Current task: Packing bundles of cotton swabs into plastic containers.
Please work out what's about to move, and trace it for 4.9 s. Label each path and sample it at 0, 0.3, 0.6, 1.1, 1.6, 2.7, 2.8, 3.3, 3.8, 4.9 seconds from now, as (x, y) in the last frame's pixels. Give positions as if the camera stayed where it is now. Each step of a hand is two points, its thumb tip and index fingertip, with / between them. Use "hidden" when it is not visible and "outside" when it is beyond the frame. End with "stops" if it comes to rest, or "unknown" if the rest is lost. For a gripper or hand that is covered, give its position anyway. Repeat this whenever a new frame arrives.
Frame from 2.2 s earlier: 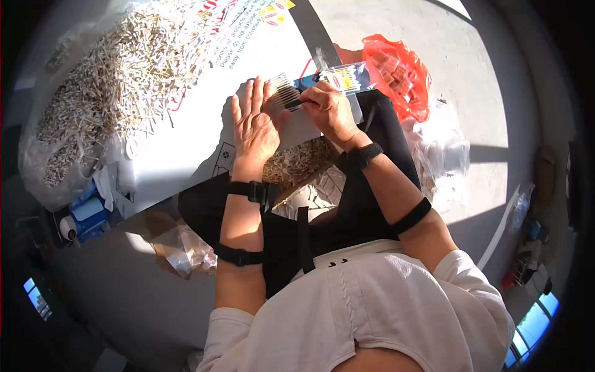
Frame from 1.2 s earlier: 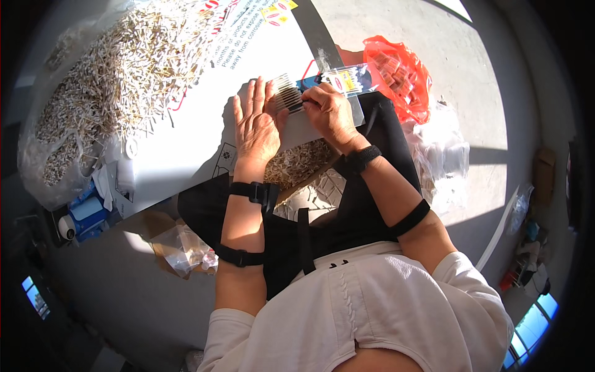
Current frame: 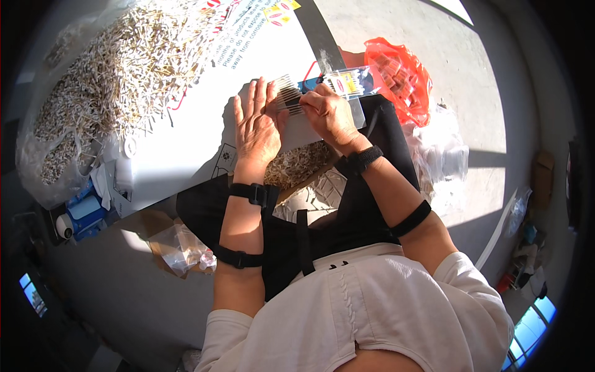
bundle of cotton swabs: (287, 96) (286, 96) (288, 96) (288, 97) (288, 97) (290, 102) (290, 104) (294, 100) (300, 96) (316, 91)
right hand: (305, 105)/(301, 103) (303, 97)/(299, 94) (303, 96)/(299, 95) (301, 90)/(297, 88) (301, 95)/(297, 91) (285, 64)/(283, 59) (291, 59)/(287, 53) (303, 84)/(300, 68) (318, 79)/(313, 63) (334, 96)/(337, 66)

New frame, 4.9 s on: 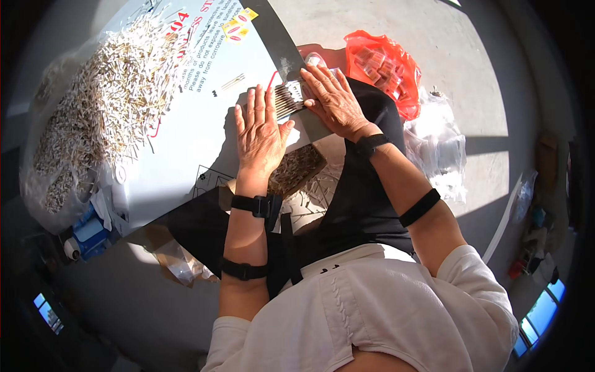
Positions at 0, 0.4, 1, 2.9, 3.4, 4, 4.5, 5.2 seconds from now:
clear plastic swab packet with yellow label: (307, 90) (304, 91) (310, 88) (310, 90) (320, 90) stops
small bunch of a few cotton swabs: (232, 82) (232, 82) (232, 82) (232, 82) (232, 82) (230, 87) (240, 129) (237, 130)
bundle of cotton swabs: hidden hidden hidden hidden hidden (155, 119) (219, 110) (212, 115)
left hand: (289, 120)/(268, 87) (302, 117)/(282, 83) (268, 88)/(253, 72) (290, 87)/(277, 70) (242, 98)/(230, 90) (184, 104)/(172, 103) (213, 123)/(209, 119) (197, 118)/(198, 107)
right hand: (304, 102)/(304, 70) (305, 102)/(305, 71) (321, 68)/(317, 60) (325, 72)/(320, 83) (355, 67)/(356, 62) (246, 89)/(241, 77) (253, 128)/(253, 122) (251, 131)/(248, 123)

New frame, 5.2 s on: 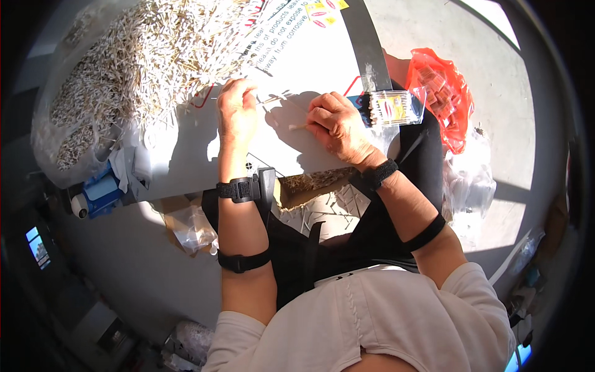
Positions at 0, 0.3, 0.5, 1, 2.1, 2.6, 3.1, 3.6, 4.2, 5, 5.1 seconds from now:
bundle of cotton swabs: (271, 100) (277, 100) (280, 104) (294, 105) (293, 97) (288, 101) (293, 98) (295, 102) (306, 103) (302, 113) (304, 114)
left hand: (253, 97)/(257, 87) (255, 119)/(263, 101) (260, 111)/(263, 103) (252, 102)/(249, 93) (271, 88)/(270, 81) (245, 70)/(242, 70) (273, 88)/(272, 87) (275, 82)/(274, 80) (291, 96)/(294, 90) (277, 109)/(255, 85) (268, 107)/(254, 83)
right hand: (312, 129)/(312, 121) (305, 114)/(308, 104) (309, 108)/(310, 103) (317, 122)/(320, 114) (320, 122)/(320, 116) (319, 122)/(320, 118) (320, 122)/(321, 118) (324, 110)/(326, 107) (335, 98)/(333, 90) (332, 94)/(328, 76) (327, 92)/(323, 73)

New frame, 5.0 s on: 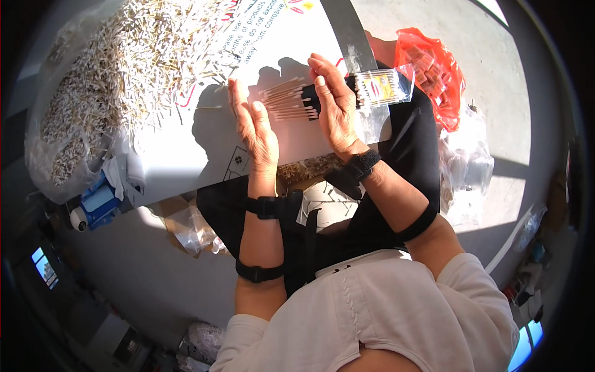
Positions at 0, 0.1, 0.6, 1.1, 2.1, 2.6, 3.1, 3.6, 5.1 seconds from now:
bundle of cotton swabs: (286, 100) (288, 101) (292, 101) (298, 103) (299, 104) (305, 103) stops
left hand: (262, 99)/(237, 78) (252, 99)/(236, 76) (241, 102)/(240, 76) (299, 120)/(272, 77) (270, 89)/(260, 66) (321, 123)/(287, 81) (321, 127)/(292, 84) unknown
right hand: (316, 79)/(310, 62) (310, 78)/(305, 59) (312, 71)/(306, 55) (329, 68)/(317, 54) (319, 79)/(311, 61) (332, 88)/(328, 81) (322, 110)/(324, 109) (325, 106)/(322, 100) (319, 96)/(315, 90)

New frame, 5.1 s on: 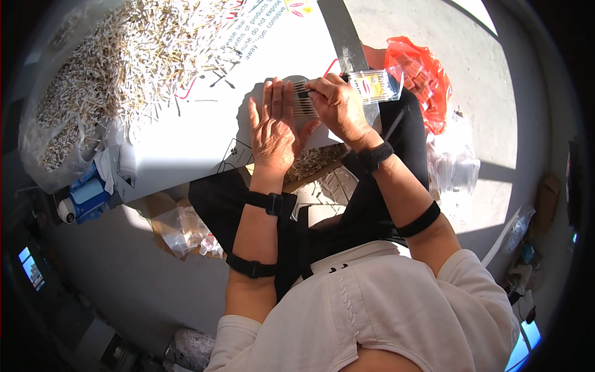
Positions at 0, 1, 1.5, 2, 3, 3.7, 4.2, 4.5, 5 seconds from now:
clear plastic swab packet with yellow label: (375, 86) (375, 86) (366, 84) (362, 85) (360, 88) (361, 86) (367, 86) (365, 86) (376, 86)
bundle of cotton swabs: (299, 100) (298, 99) (301, 98) (324, 92) (337, 88) (347, 87) (354, 83) hidden hidden
right hand: (313, 94)/(309, 88) (313, 110)/(302, 84) (351, 94)/(357, 59) (351, 100)/(359, 65) (378, 70)/(371, 61) (374, 72)/(362, 69) (373, 72)/(362, 69) (374, 71)/(368, 67) (332, 98)/(334, 91)

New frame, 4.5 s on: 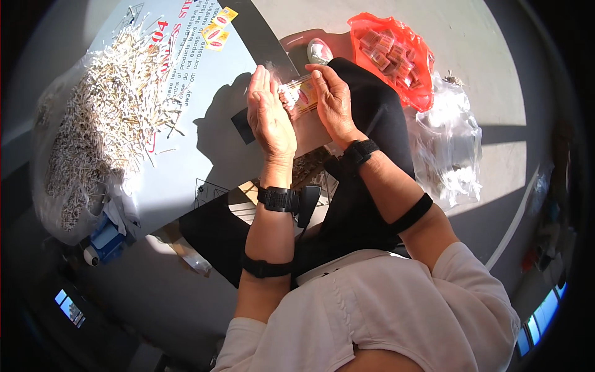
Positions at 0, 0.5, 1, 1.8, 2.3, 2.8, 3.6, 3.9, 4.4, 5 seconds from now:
clear plastic swab packet with yellow label: (299, 96) (311, 91) stops
loose bunch of cotton swabs: hidden hidden (199, 145) (200, 145) (200, 145) (200, 145) (200, 145) (209, 143) (207, 134) (215, 132)
left hand: (256, 93)/(257, 67) (183, 151)/(173, 139) (216, 132)/(208, 129) (175, 130)/(170, 122) (178, 104)/(176, 100) (196, 136)/(188, 132) (201, 130)/(198, 126) (213, 135)/(208, 132) (210, 126)/(204, 123) (209, 123)/(208, 118)
right hand: (314, 71)/(309, 67) (269, 119)/(270, 111) (239, 139)/(226, 126) (250, 142)/(248, 136) (251, 142)/(249, 137) (249, 143)/(249, 138) (254, 147)/(255, 142) (254, 146)/(254, 140) (227, 111)/(228, 104) (247, 111)/(246, 106)

